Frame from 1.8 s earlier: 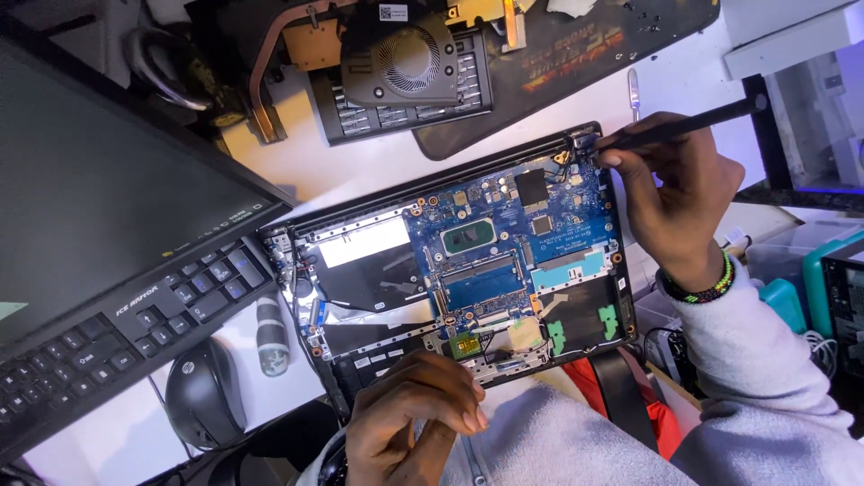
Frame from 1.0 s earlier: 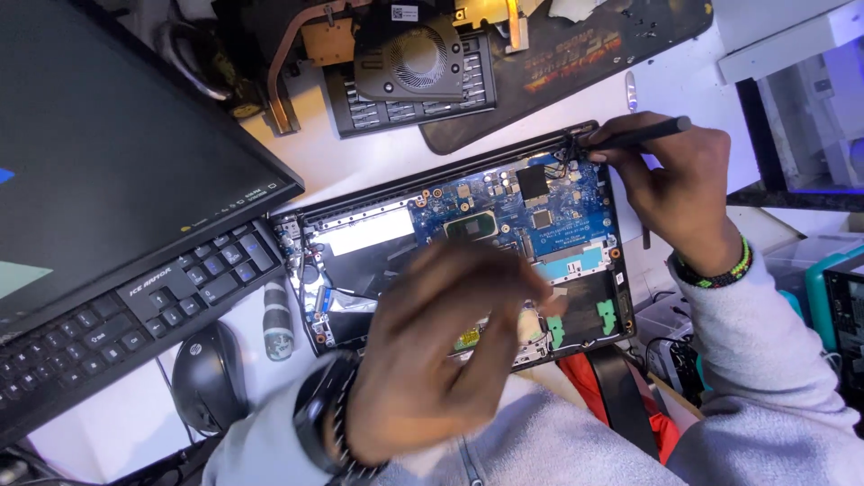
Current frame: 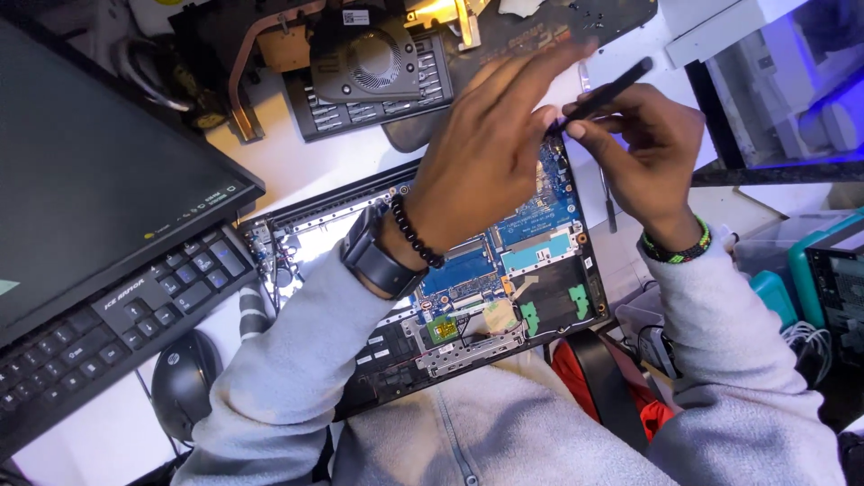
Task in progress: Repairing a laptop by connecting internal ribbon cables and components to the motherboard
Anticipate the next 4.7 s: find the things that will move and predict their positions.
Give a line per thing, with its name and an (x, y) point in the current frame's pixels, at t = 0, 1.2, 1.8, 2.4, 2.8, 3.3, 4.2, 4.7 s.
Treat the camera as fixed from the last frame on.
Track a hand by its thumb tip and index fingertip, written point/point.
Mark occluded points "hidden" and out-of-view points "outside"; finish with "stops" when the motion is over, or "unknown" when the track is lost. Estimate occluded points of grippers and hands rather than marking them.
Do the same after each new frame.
black precision screwdriver: (603, 94) (649, 180) (654, 84) (613, 40) (607, 32) (666, 49) (539, 320) (603, 301)
left hand: (544, 114)/(579, 53) (541, 193)/(604, 171) (569, 268)/(606, 215) (394, 321)/(388, 286) (384, 318)/(382, 293) (404, 334)/(405, 308) (468, 327)/(465, 317) (483, 335)/(490, 319)
right hand: (571, 124)/(583, 103) (593, 203)/(583, 195) (638, 93)/(642, 89) (615, 51)/(617, 29) (615, 45)/(614, 29) (617, 67)/(621, 77) (515, 321)/(475, 321) (580, 324)/(591, 297)

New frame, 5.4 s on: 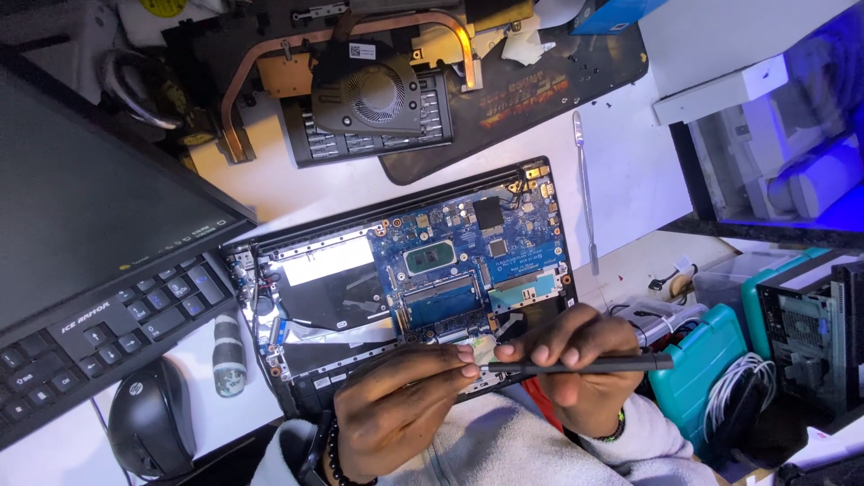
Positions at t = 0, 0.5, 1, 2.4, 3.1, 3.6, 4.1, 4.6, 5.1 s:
black precision screwdriver: (583, 364) (573, 346) (714, 216) (614, 158) (617, 156) (619, 161) (599, 173) (604, 155) (609, 172)
left hand: (468, 389)/(475, 373) (499, 403)/(482, 365) (458, 358)/(456, 312) (440, 335)/(453, 307) (594, 202)/(601, 146) (568, 158)/(642, 135) (577, 165)/(649, 124) (571, 163)/(630, 139) (602, 171)/(637, 158)
right hand: (561, 393)/(569, 358) (563, 372)/(569, 336) (683, 226)/(706, 200) (584, 164)/(610, 140) (575, 174)/(607, 174) (574, 175)/(595, 182) (572, 177)/(601, 199) (558, 184)/(585, 182) (564, 171)/(587, 181)

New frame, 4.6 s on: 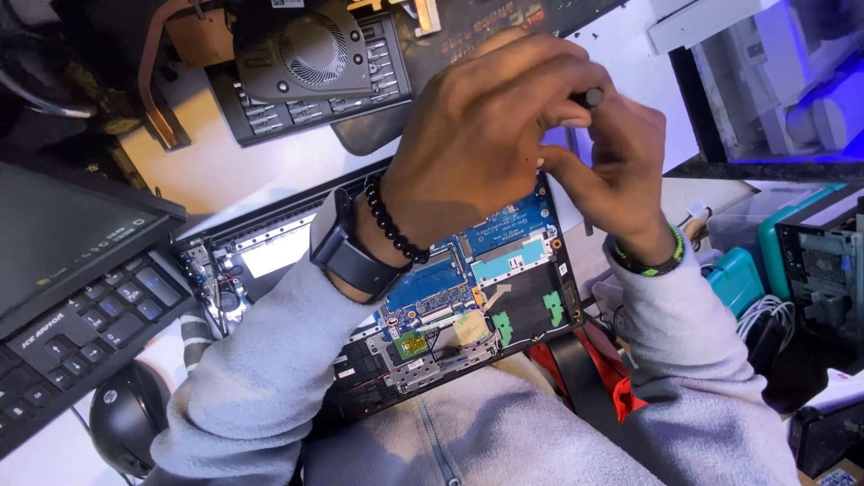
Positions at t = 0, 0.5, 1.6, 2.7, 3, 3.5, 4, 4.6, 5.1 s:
black precision screwdriver: (585, 101) (591, 121) hidden hidden hidden hidden hidden (506, 209) (515, 201)
left hand: (544, 115)/(609, 78) (580, 121)/(619, 101) (578, 147)/(624, 95) (253, 465)/outside outside (493, 239)/(467, 185) (481, 283)/(476, 198) (453, 304)/(449, 260) (470, 292)/(472, 245)
right hand: (536, 140)/(567, 135) (542, 124)/(570, 133) (554, 144)/(569, 147) (619, 192)/(628, 163) (608, 196)/(599, 173) (620, 206)/(623, 167) (622, 208)/(623, 174) (525, 171)/(493, 141) (511, 169)/(510, 142)

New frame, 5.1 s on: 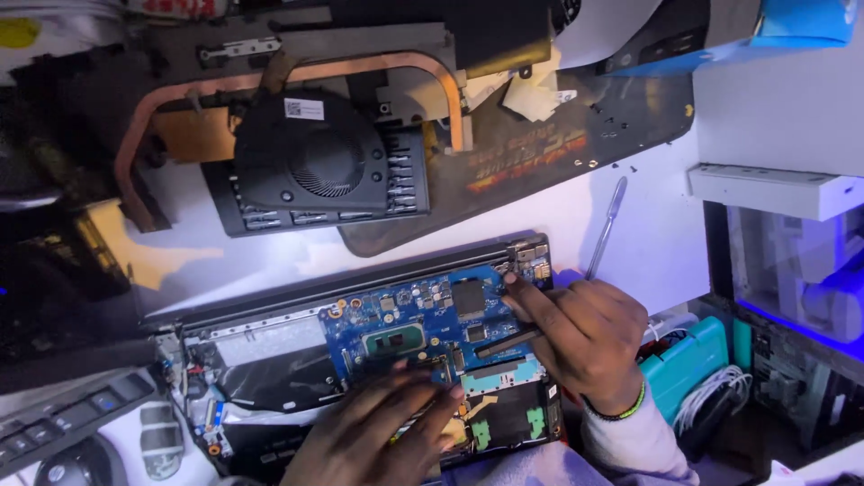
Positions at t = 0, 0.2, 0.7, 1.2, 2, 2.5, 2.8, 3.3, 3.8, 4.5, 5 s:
black precision screwdriver: (510, 342) (509, 342) (521, 343) (705, 299) (624, 250) (572, 313) (554, 304) (541, 263) (532, 261) (524, 260) (554, 242)
left hand: (450, 434)/(459, 390) (469, 371)/(481, 325) (469, 332)/(510, 283) (496, 324)/(515, 276) (484, 319)/(514, 274) (488, 319)/(508, 274) (486, 319)/(505, 277) (488, 319)/(503, 275) (487, 317)/(501, 275) (491, 320)/(503, 275) (492, 322)/(502, 283)
right hand: (511, 303)/(515, 276) (517, 305)/(505, 272) (533, 310)/(518, 279) (688, 276)/(656, 217) (621, 205)/(615, 213) (547, 284)/(531, 271) (538, 278)/(522, 267) (516, 265)/(519, 255) (512, 259)/(515, 250) (513, 262)/(512, 249) (512, 273)/(516, 257)

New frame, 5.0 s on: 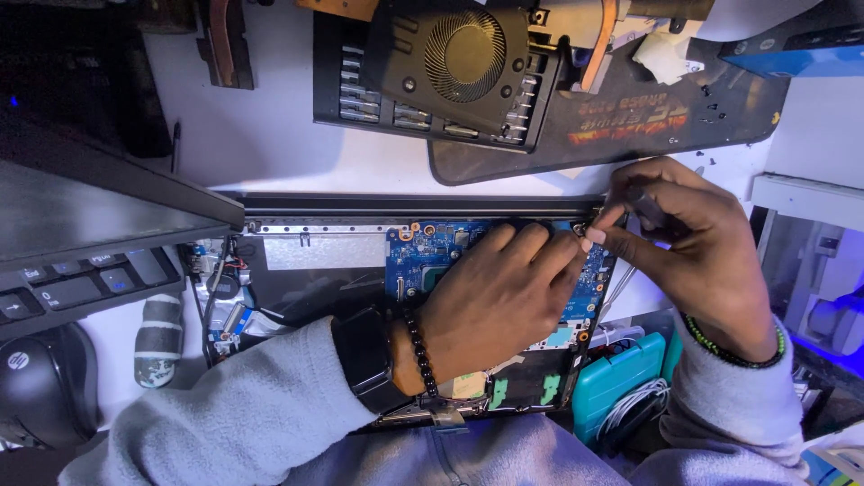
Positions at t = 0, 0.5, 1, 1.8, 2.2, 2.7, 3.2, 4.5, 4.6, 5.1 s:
black precision screwdriver: (648, 213) (754, 281) (736, 254) (720, 267) (699, 269) (671, 260) (677, 249) (707, 274) (713, 288) (692, 272)
left hand: (563, 282)/(580, 246) (558, 275)/(580, 243) (574, 284)/(600, 246) (576, 285)/(596, 248) (572, 287)/(592, 252) (563, 323)/(586, 262) (679, 308)/(694, 252) (714, 303)/(775, 292) (731, 310)/(781, 303) (700, 293)/(761, 273)
right hand: (590, 238)/(599, 222) (704, 273)/(685, 239) (692, 252)/(722, 245) (657, 246)/(694, 253) (627, 255)/(638, 247) (619, 255)/(615, 249) (611, 255)/(623, 240) (667, 263)/(678, 254) (667, 300)/(691, 267) (668, 289)/(670, 289)

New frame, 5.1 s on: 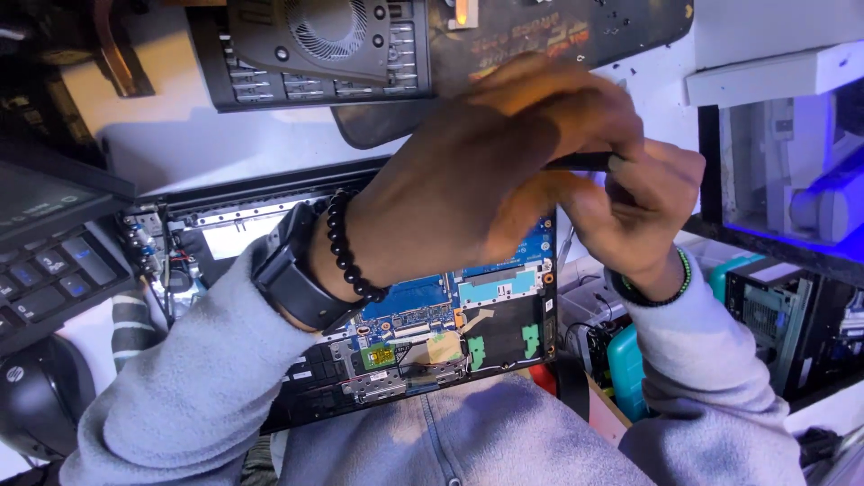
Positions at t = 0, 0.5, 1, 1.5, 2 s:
black precision screwdriver: (583, 162) (602, 167) (642, 143) (584, 346) (573, 353)
left hand: (580, 175)/(621, 133) (560, 162)/(614, 147) (596, 162)/(605, 54) (487, 279)/(493, 220) (477, 257)/(489, 207)
right hand: (571, 188)/(594, 196) (571, 179)/(592, 206) (588, 177)/(588, 164) (562, 333)/(558, 320) (525, 349)/(518, 322)

